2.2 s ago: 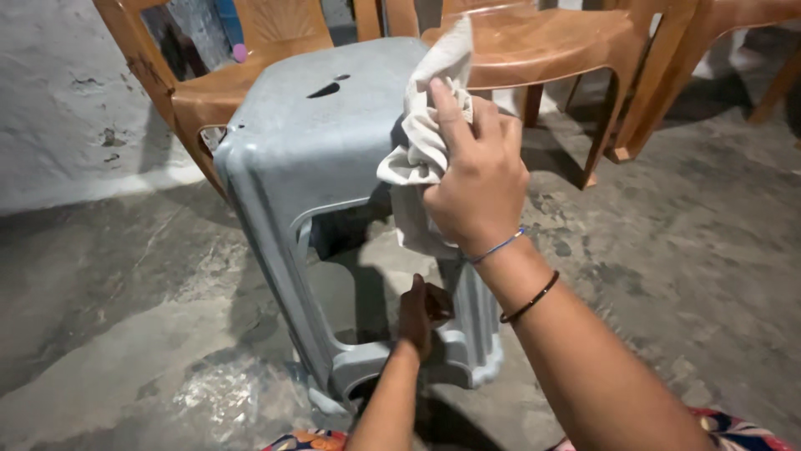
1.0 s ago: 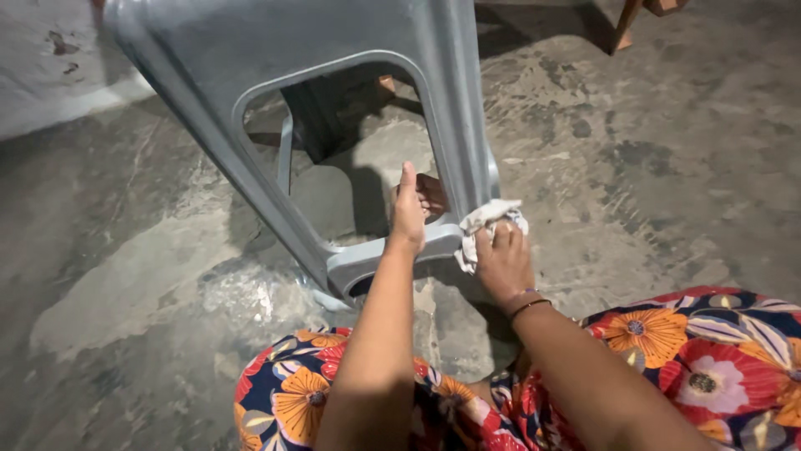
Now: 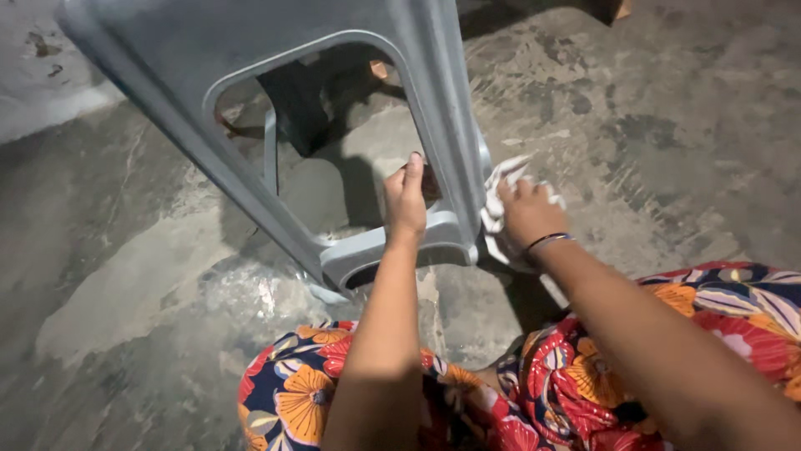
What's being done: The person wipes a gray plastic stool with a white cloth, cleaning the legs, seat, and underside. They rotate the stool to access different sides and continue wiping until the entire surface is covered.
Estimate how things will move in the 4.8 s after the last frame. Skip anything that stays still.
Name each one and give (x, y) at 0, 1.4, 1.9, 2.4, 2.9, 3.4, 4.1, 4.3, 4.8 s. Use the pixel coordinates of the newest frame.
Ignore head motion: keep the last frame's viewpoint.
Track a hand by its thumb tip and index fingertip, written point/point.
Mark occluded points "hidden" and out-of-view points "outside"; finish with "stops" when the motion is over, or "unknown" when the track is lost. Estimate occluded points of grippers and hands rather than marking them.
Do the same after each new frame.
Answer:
gray plastic stool: (319, 132) (315, 152) (317, 143) (315, 155) (315, 149) (314, 154) (320, 155) stops
white cloth: (507, 207) (499, 259) (496, 254) (498, 261) (500, 265) (496, 275) (488, 289) (486, 283) (507, 279)
left hand: (414, 156)/(435, 167) (413, 160)/(424, 186) stops
right hand: (506, 219)/(503, 185) (490, 245)/(487, 219) (490, 250)/(493, 224) (496, 248)/(486, 215) (490, 270)/(494, 245) (475, 290)/(479, 255) (477, 288)/(479, 251) (471, 274)/(485, 245) (508, 273)/(487, 246)

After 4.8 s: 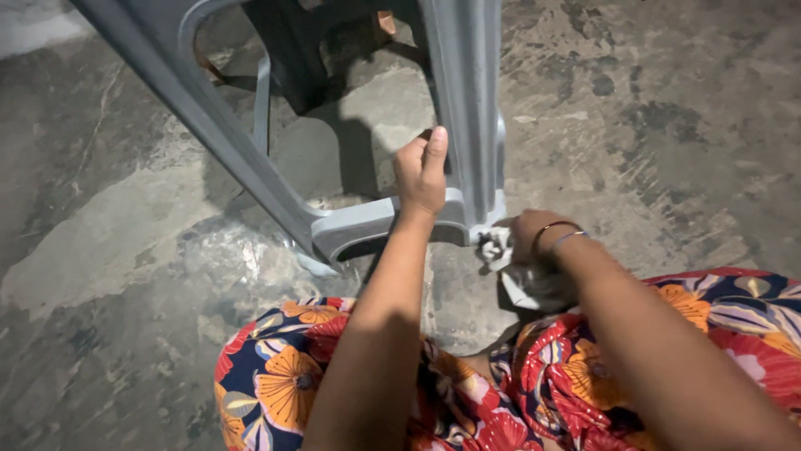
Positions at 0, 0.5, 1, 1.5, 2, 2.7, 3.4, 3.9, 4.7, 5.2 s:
gray plastic stool: (328, 113) (331, 112) (328, 108) (331, 111) (338, 86) (342, 27) (410, 14) (354, 46) (360, 53) (367, 32)
white cloth: (513, 266) (503, 246) (509, 228) (477, 281) (476, 252) (469, 224) (541, 156) (548, 150) outside outside
left hand: (440, 129)/(440, 158) (440, 129)/(441, 159) (439, 131)/(439, 162) (441, 139)/(439, 168) (412, 207)/(396, 206) (438, 189)/(424, 203) (519, 198)/(490, 168) (163, 129)/(150, 103) (272, 84)/(299, 72) (279, 89)/(315, 98)
right hand: (516, 260)/(495, 229) (491, 243)/(495, 219) (508, 228)/(520, 188) (465, 274)/(479, 252) (484, 228)/(493, 226) (476, 224)/(473, 198) (527, 178)/(548, 138) (575, 156)/(591, 99) outside outside

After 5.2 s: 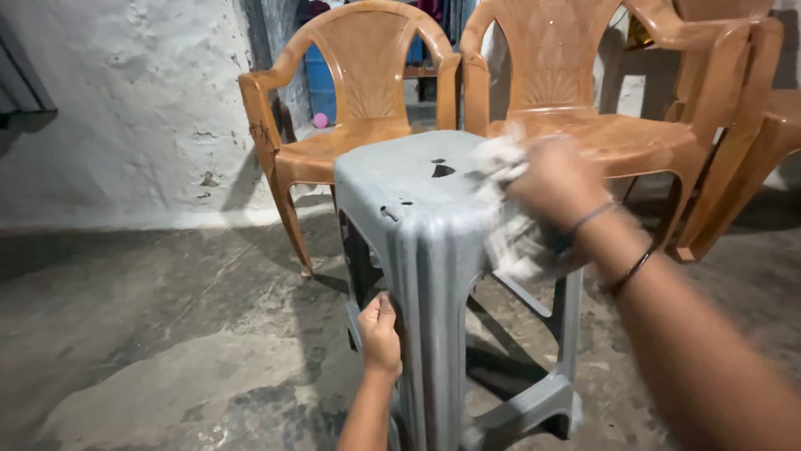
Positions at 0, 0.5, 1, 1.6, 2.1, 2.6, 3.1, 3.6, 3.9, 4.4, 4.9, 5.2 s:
gray plastic stool: (451, 276) (463, 282) (466, 284) (466, 284) (464, 309) (464, 288) (468, 291) (454, 291) (460, 287) (447, 291) (453, 284) (453, 278)
white cloth: (516, 207) (467, 226) (548, 192) (532, 182) (427, 233) (525, 190) (431, 274) (570, 206) (434, 250) (431, 247) (556, 198) (457, 231)
left hand: (386, 293)/(405, 303) (396, 300)/(397, 289) (386, 295)/(378, 288) (321, 314)/(308, 306) (396, 288)/(420, 300) (402, 296)/(427, 310) (404, 293)/(433, 302) (389, 298)/(404, 299) (404, 304)/(416, 293) (393, 293)/(406, 295) (387, 287)/(414, 288) (398, 297)/(414, 287)
right hand: (514, 184)/(533, 177) (440, 205)/(434, 183) (521, 168)/(535, 150) (498, 152)/(524, 125) (435, 218)/(413, 186) (536, 193)/(532, 175) (416, 321)/(412, 297) (569, 177)/(580, 161) (423, 275)/(414, 238) (422, 224)/(433, 189) (570, 173)/(589, 160) (437, 293)/(434, 250)

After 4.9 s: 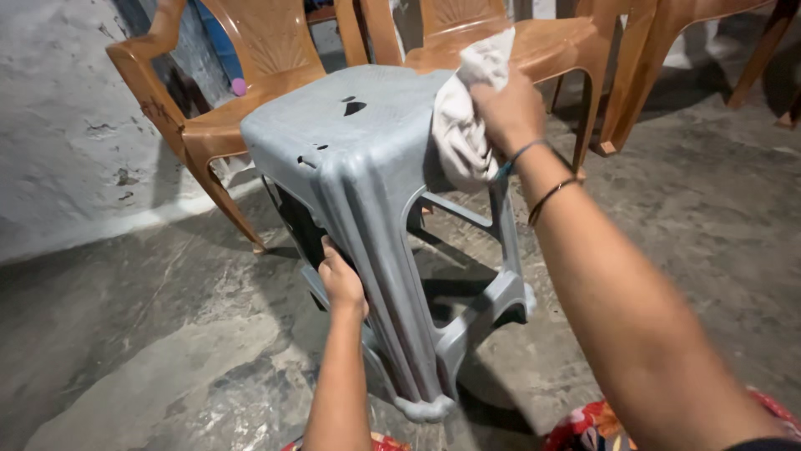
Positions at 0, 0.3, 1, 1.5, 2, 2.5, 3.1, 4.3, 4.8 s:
gray plastic stool: (390, 225) (390, 220) (388, 225) (390, 218) (388, 223) (391, 231) (392, 224) (482, 217) (469, 225)
white cloth: (466, 115) (367, 169) (385, 237) (403, 299) (379, 214) (387, 252) (421, 338) (625, 259) (654, 201)
left hand: (324, 243)/(354, 238) (338, 250)/(354, 237) (323, 246)/(351, 239) (326, 246)/(351, 237) (326, 250)/(349, 240) (330, 255)/(352, 241) (343, 259)/(370, 259) (307, 306)/(296, 290) (285, 338)/(285, 339)
right hand: (473, 86)/(490, 69) (362, 236)/(346, 193) (374, 246)/(374, 186) (387, 317)/(379, 288) (354, 240)/(345, 208) (355, 283)/(354, 243) (404, 379)/(394, 336) (609, 208)/(598, 199) (644, 174)/(648, 154)

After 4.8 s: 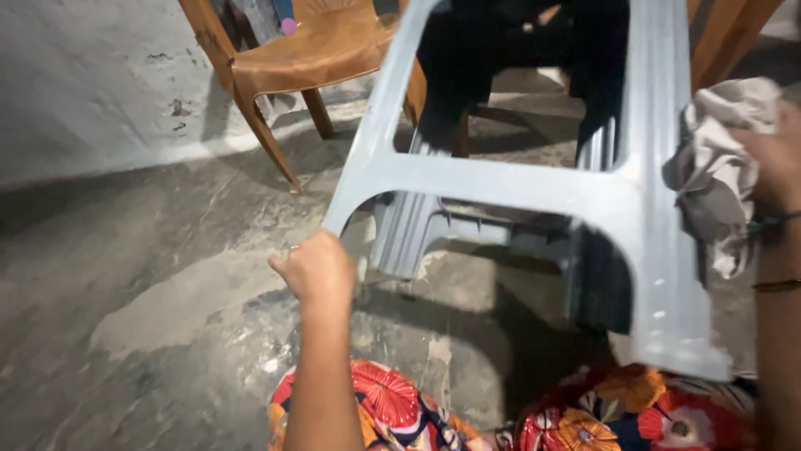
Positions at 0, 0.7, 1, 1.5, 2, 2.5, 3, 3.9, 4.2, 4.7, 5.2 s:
gray plastic stool: (513, 175) (492, 206) (508, 195) (497, 200) (487, 219) (485, 226) (500, 230) (500, 231) (503, 232) (500, 232) (504, 237)
white cloth: (723, 163) (710, 170) (639, 169) (615, 267) (401, 280) (409, 324) (406, 281) (414, 287) (405, 325) (421, 270) (421, 304)
left hand: (332, 252)/(331, 253) (365, 213)/(362, 202) (379, 188)/(377, 175) (329, 199)/(314, 180) (344, 209)/(344, 209) (319, 219)/(335, 205) (373, 259)/(403, 282) (377, 260)/(387, 287) (376, 258)/(383, 288) (376, 258)/(382, 295) (383, 261)/(381, 289)
right hand: (720, 131)/(729, 110) (639, 175)/(641, 174) (573, 195)/(569, 183) (579, 253)/(592, 236) (394, 260)/(410, 240) (416, 321)/(407, 295) (394, 312)/(393, 287) (381, 314)/(382, 304) (403, 364)/(385, 359) (415, 268)/(417, 228) (413, 339)/(398, 312)

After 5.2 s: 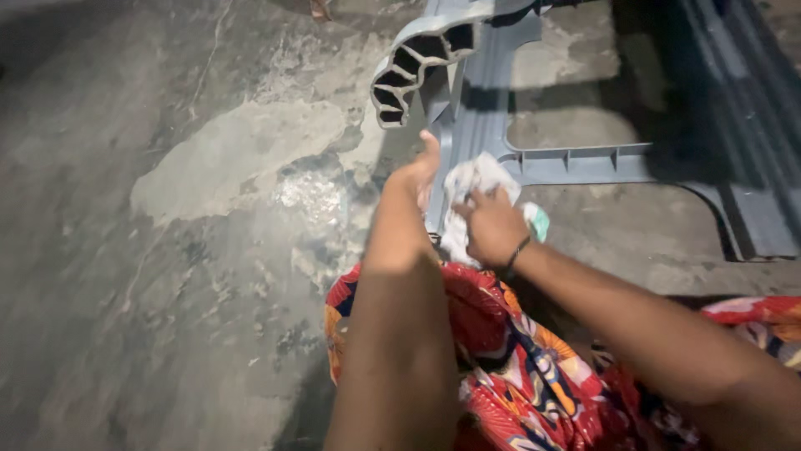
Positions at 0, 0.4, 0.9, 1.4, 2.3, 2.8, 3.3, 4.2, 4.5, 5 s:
gray plastic stool: (595, 94) (595, 90) (595, 83) (584, 86) (585, 82) stops
white cloth: (486, 200) (474, 238) (496, 246) (525, 179) (540, 180) (520, 204) (520, 222) (573, 210) (587, 181) (558, 186)
left hand: (432, 137)/(428, 171) (422, 132)/(425, 160) (442, 179)/(411, 139) (439, 180)/(406, 148) (441, 175)/(409, 147) (436, 177)/(404, 144) (439, 174)/(424, 167) (436, 185)/(426, 172) (435, 188)/(432, 184) (434, 185)/(425, 170)
right hand: (473, 244)/(454, 210) (483, 277)/(440, 262) (492, 259)/(483, 251) (494, 203)/(495, 182) (504, 202)/(503, 176) (499, 200)/(504, 175) (502, 229)/(495, 213) (549, 187)/(562, 175) (575, 174)/(590, 141) (529, 202)/(528, 166)

